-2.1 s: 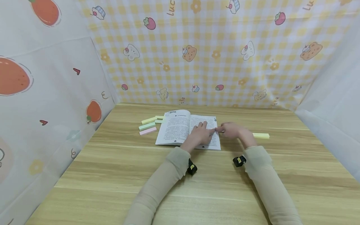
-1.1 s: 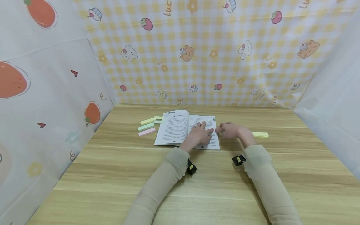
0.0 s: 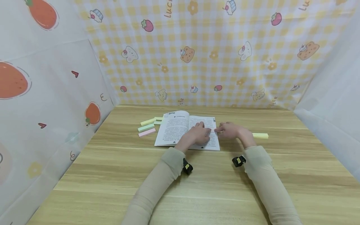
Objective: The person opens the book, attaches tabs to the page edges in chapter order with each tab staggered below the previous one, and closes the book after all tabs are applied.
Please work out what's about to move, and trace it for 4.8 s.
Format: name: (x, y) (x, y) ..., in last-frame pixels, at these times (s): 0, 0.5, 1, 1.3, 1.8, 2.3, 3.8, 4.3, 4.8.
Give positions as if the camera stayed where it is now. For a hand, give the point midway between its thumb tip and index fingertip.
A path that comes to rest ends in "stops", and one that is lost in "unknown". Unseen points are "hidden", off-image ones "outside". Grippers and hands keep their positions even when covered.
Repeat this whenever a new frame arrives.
left hand: (209, 134) (209, 134) (209, 133) (207, 133) (204, 132) (200, 129) (182, 133) (178, 136) (176, 137)
right hand: (215, 133) (215, 132) (213, 129) (211, 129) (209, 130) (208, 129) (211, 144) stops

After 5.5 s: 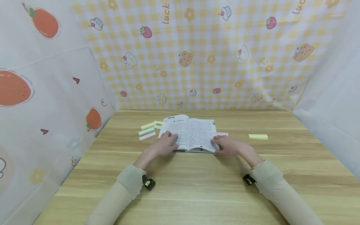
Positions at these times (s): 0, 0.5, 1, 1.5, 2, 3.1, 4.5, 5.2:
pink sticky tab: (222, 134) (219, 135) (218, 136) (216, 137) (216, 137) hidden (214, 116) (211, 110)
left hand: (176, 141) (179, 141) (184, 142) (189, 142) (192, 142) (190, 143) (188, 138) (190, 138)
right hand: (211, 148) (209, 149) (207, 149) (205, 150) (204, 151) (205, 142) (206, 127) (202, 127)

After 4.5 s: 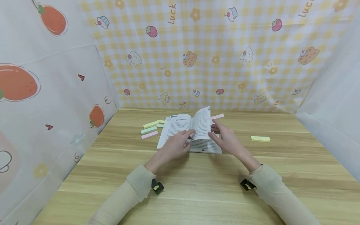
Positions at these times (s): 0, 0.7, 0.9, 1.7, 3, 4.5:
pink sticky tab: (217, 116) (214, 111) (210, 108) (196, 108) (184, 105) (165, 116)
left hand: (191, 138) (193, 138) (194, 138) (191, 131) (181, 126) (169, 126)
right hand: (209, 127) (205, 128) (202, 131) (195, 133) (189, 134) (186, 134)

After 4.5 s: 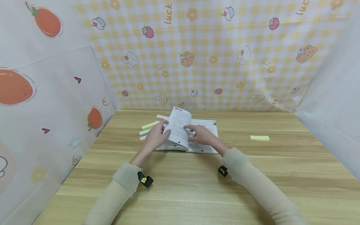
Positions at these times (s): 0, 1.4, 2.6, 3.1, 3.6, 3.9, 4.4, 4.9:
pink sticky tab: (163, 117) (156, 130) stops
left hand: (167, 126) (164, 139) (172, 141) stops
right hand: (184, 134) (180, 139) (180, 134) (181, 128) (182, 125) (182, 126) (181, 127) (181, 130)

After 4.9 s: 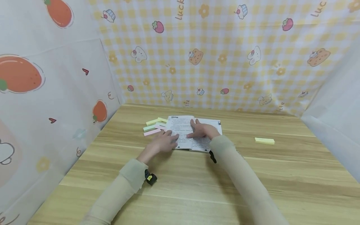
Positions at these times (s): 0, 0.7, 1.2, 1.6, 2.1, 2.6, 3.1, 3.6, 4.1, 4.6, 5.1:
right hand: (186, 128) (186, 131) (186, 135) (186, 138) (186, 138) (189, 149) (188, 148) (188, 149) (188, 144) (190, 138) (198, 128)

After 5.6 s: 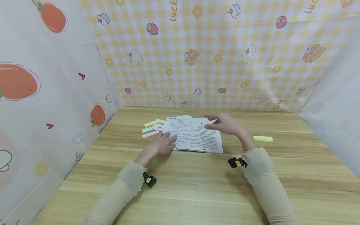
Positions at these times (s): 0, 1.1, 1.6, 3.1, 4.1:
right hand: (203, 122) (233, 114) (247, 115) (265, 137) (266, 139)

